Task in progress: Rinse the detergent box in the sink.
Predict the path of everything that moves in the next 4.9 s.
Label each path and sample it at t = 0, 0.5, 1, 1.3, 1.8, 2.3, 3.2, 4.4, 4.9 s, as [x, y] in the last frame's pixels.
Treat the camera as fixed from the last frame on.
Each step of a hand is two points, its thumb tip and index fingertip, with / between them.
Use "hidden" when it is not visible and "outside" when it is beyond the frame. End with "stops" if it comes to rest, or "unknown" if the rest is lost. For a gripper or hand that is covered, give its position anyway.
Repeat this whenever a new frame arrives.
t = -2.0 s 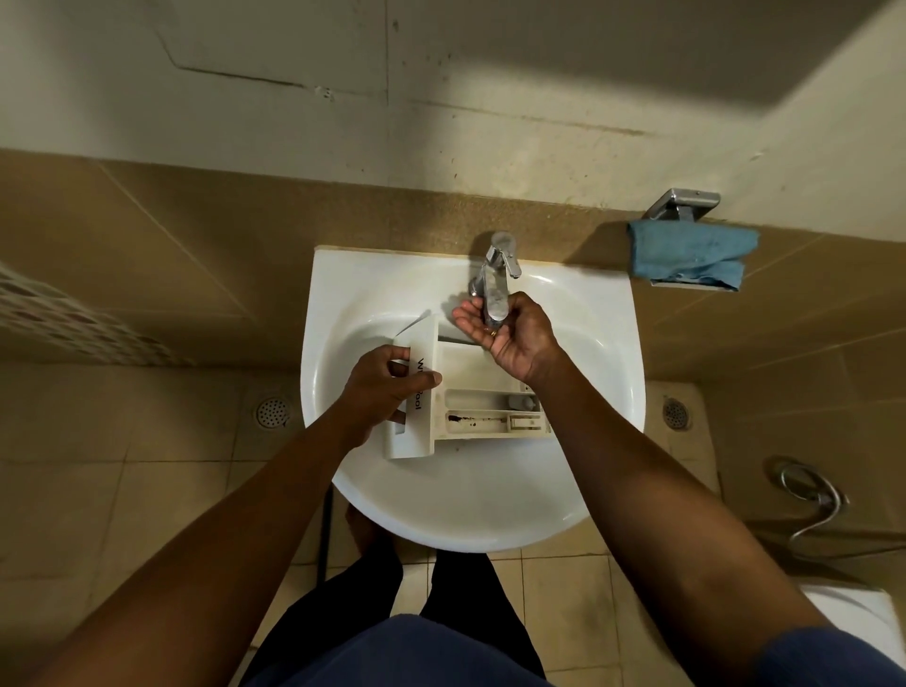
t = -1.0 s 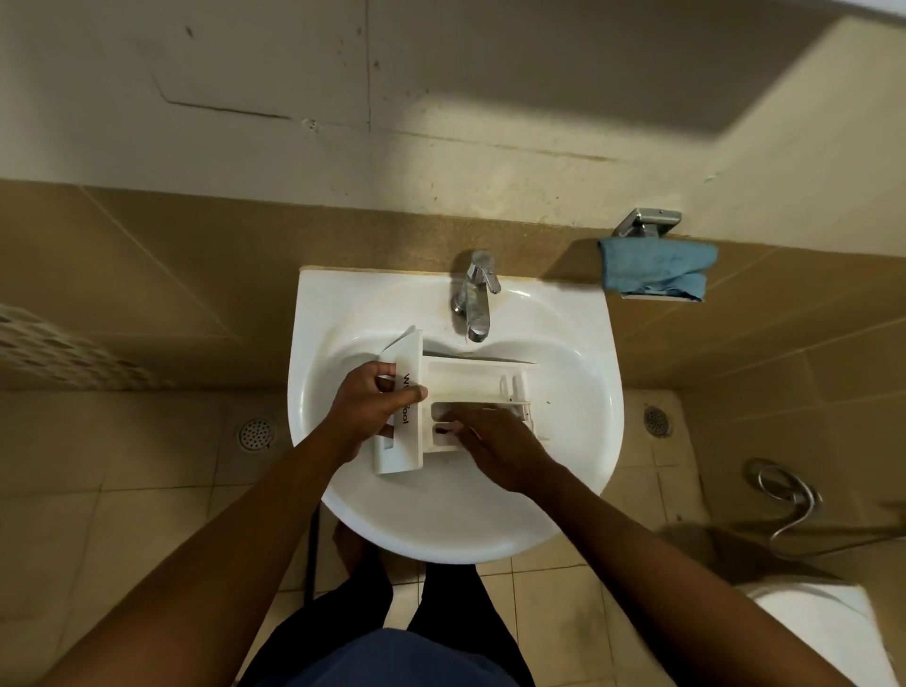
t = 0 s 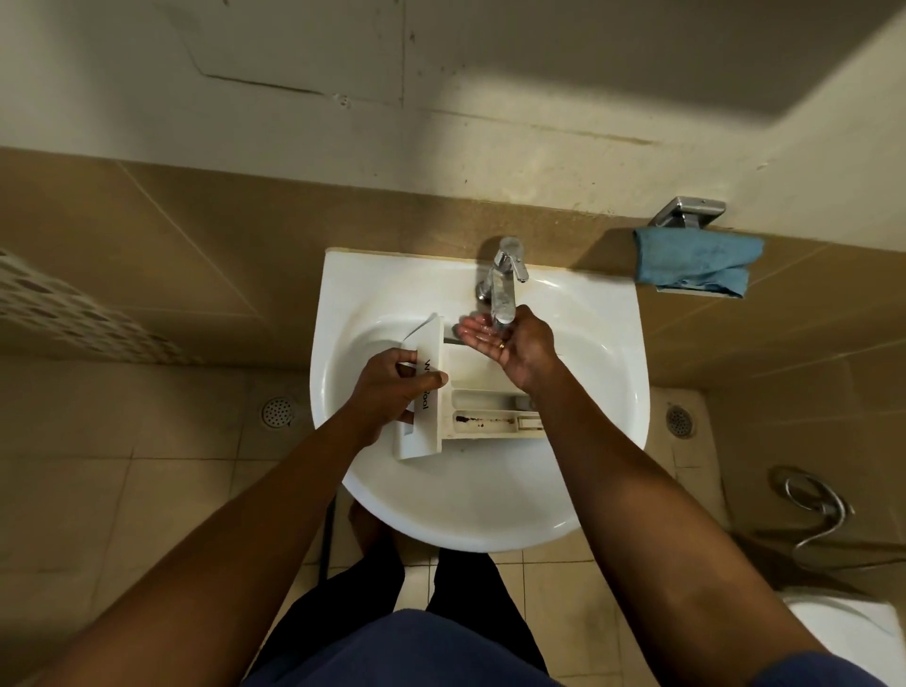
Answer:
right hand: [504, 315]/[472, 320] [500, 375]/[480, 392] [478, 455]/[467, 430] [469, 439]/[457, 428] [491, 438]/[475, 425] [506, 434]/[494, 429] [508, 313]/[484, 315] [461, 441]/[457, 424] [462, 437]/[459, 427]

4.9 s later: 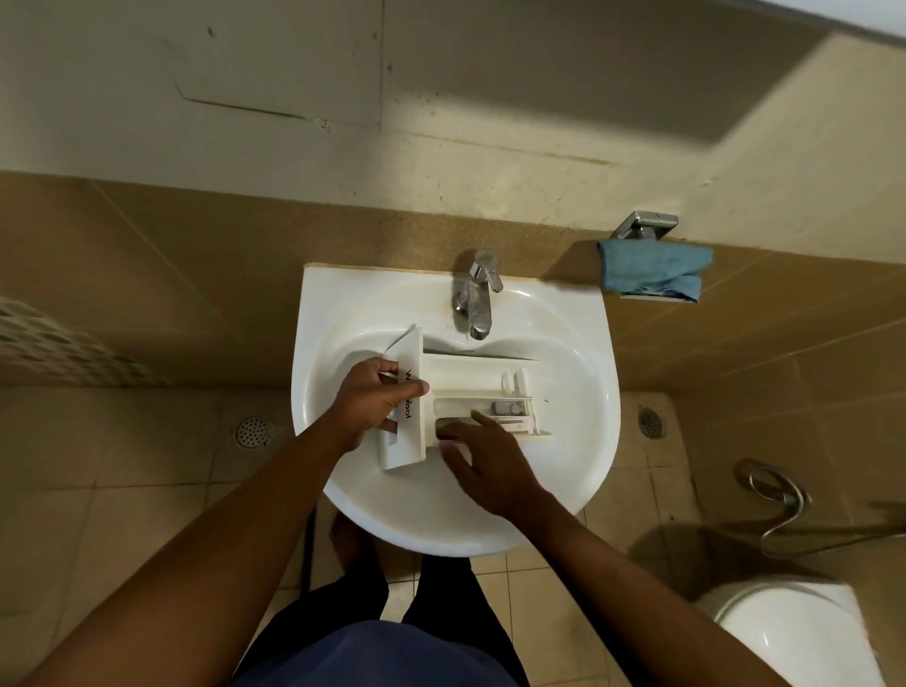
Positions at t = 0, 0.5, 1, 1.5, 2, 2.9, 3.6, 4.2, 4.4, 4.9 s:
right hand: [443, 445]/[440, 435] [479, 329]/[455, 333] [483, 313]/[456, 308] [461, 433]/[449, 435] [446, 449]/[441, 433] [476, 305]/[452, 309] [479, 322]/[451, 317] [481, 332]/[453, 330] [485, 344]/[473, 342] [467, 449]/[452, 434]

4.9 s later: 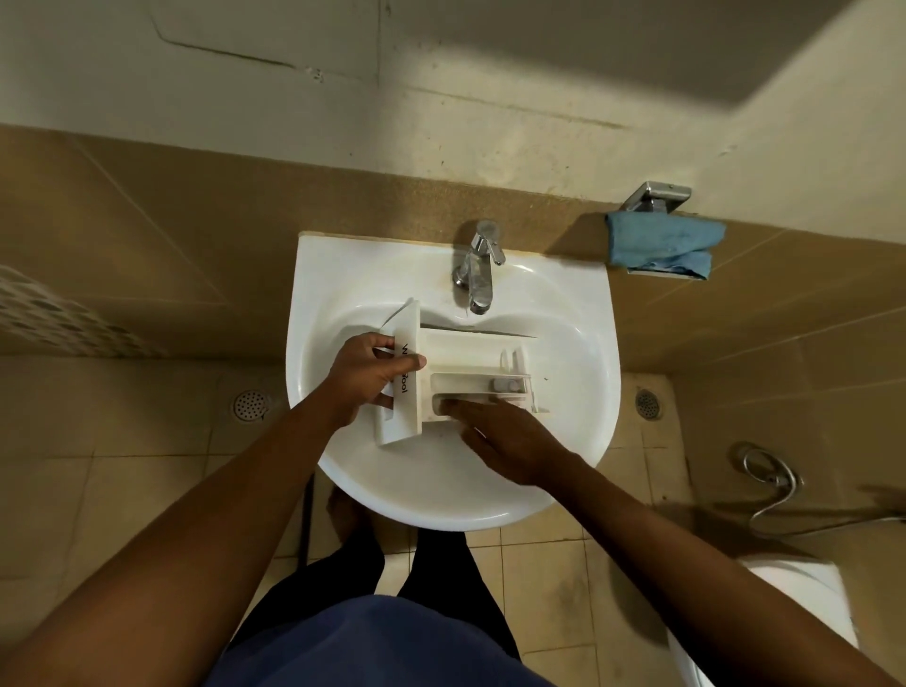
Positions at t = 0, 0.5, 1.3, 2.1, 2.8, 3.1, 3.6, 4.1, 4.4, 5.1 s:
left hand: [427, 360]/[404, 343] [426, 359]/[407, 345] [428, 360]/[409, 345] [421, 360]/[405, 348] [420, 362]/[406, 348] [422, 362]/[406, 348] [419, 360]/[411, 352] [413, 354]/[402, 340] [417, 356]/[402, 340] [401, 361]/[409, 349]
right hand: [465, 424]/[450, 410] [460, 423]/[459, 414] [459, 416]/[444, 409] [492, 287]/[461, 284] [454, 422]/[437, 402] [440, 420]/[436, 403] [510, 289]/[495, 300] [489, 306]/[466, 319] [470, 375]/[460, 379] [515, 384]/[509, 383]

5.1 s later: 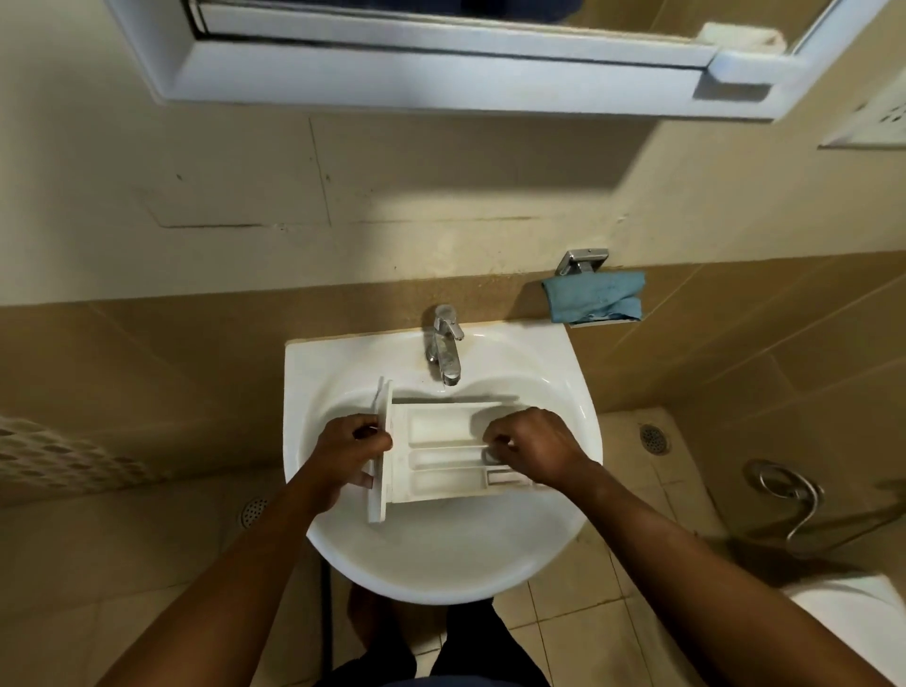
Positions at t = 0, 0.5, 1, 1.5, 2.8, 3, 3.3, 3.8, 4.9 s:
white plastic detergent drawer: [446, 450] [449, 439] [429, 444] stops
left hand: [387, 441]/[394, 428] [391, 441]/[393, 423] [381, 444]/[365, 427] [377, 438]/[367, 439] [382, 435]/[370, 441] stops
right hand: [497, 443]/[491, 444] [485, 397]/[480, 380] [460, 402]/[461, 393] [455, 361]/[426, 368] [496, 468]/[498, 450] [508, 406]/[510, 419] [450, 359]/[438, 367] [451, 360]/[421, 372] [470, 445]/[482, 463]

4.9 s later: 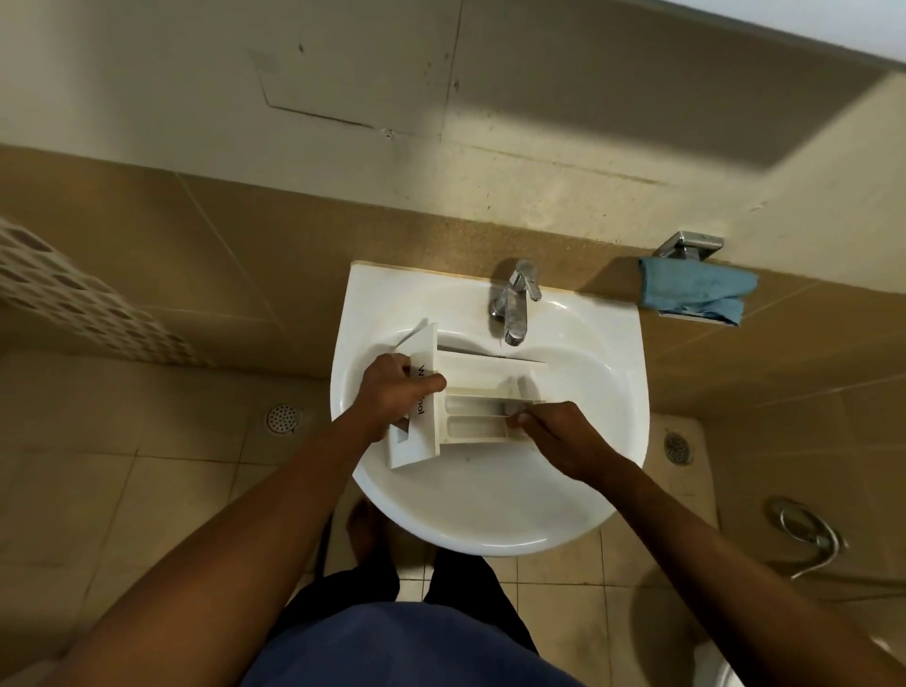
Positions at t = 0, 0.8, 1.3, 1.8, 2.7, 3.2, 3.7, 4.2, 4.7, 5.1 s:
left hand: [441, 382]/[425, 379] [440, 382]/[426, 379] [426, 376]/[421, 374] [424, 376]/[420, 373] [427, 379]/[430, 377] [431, 367]/[435, 383] [442, 366]/[439, 387] [439, 371]/[440, 390] stops
right hand: [519, 410]/[523, 430] [534, 457]/[519, 432] [533, 455]/[523, 431] [507, 455]/[515, 433] [530, 325]/[505, 322] [517, 331]/[488, 323] [459, 329]/[434, 339] [453, 387]/[448, 333] [462, 368]/[465, 336] [497, 351]/[502, 352]

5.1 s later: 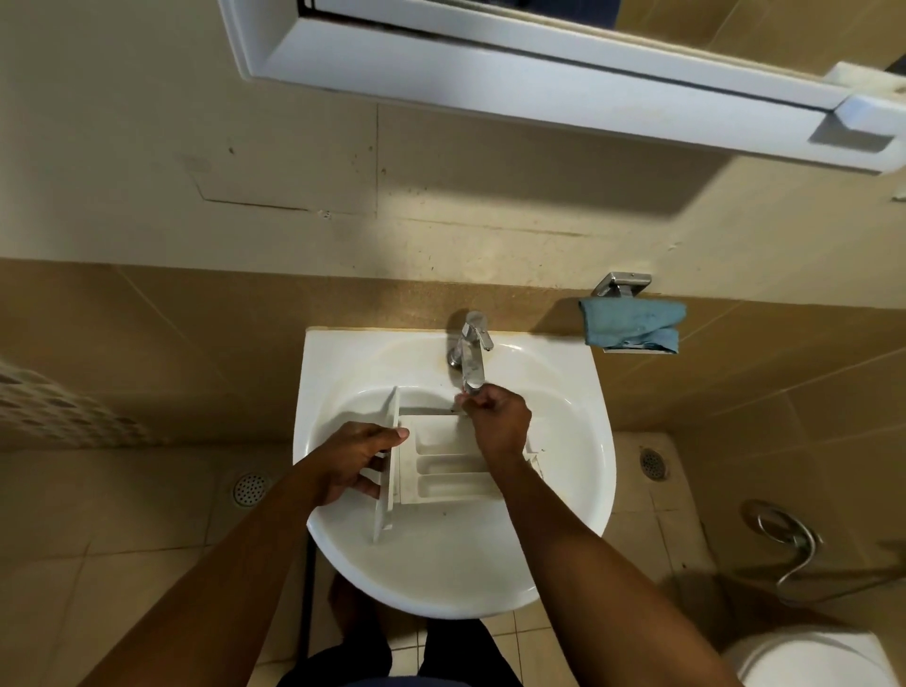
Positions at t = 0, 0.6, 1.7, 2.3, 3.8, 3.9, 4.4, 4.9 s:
white plastic detergent drawer: [453, 458] [458, 458] [463, 471] [465, 465] [470, 468] [472, 465] [474, 463] [468, 474]
left hand: [407, 432]/[411, 445] [403, 435]/[407, 441] [392, 507]/[398, 440] [366, 489]/[402, 464] [397, 399]/[406, 424] [378, 390]/[412, 438] [397, 427]/[399, 412] [402, 444]/[399, 445]
right hand: [459, 400]/[464, 400] [515, 373]/[503, 354] [519, 442]/[522, 494] [523, 459]/[527, 426] [532, 499]/[541, 425] [535, 481]/[535, 439] [555, 416]/[556, 460] [564, 419]/[539, 475]

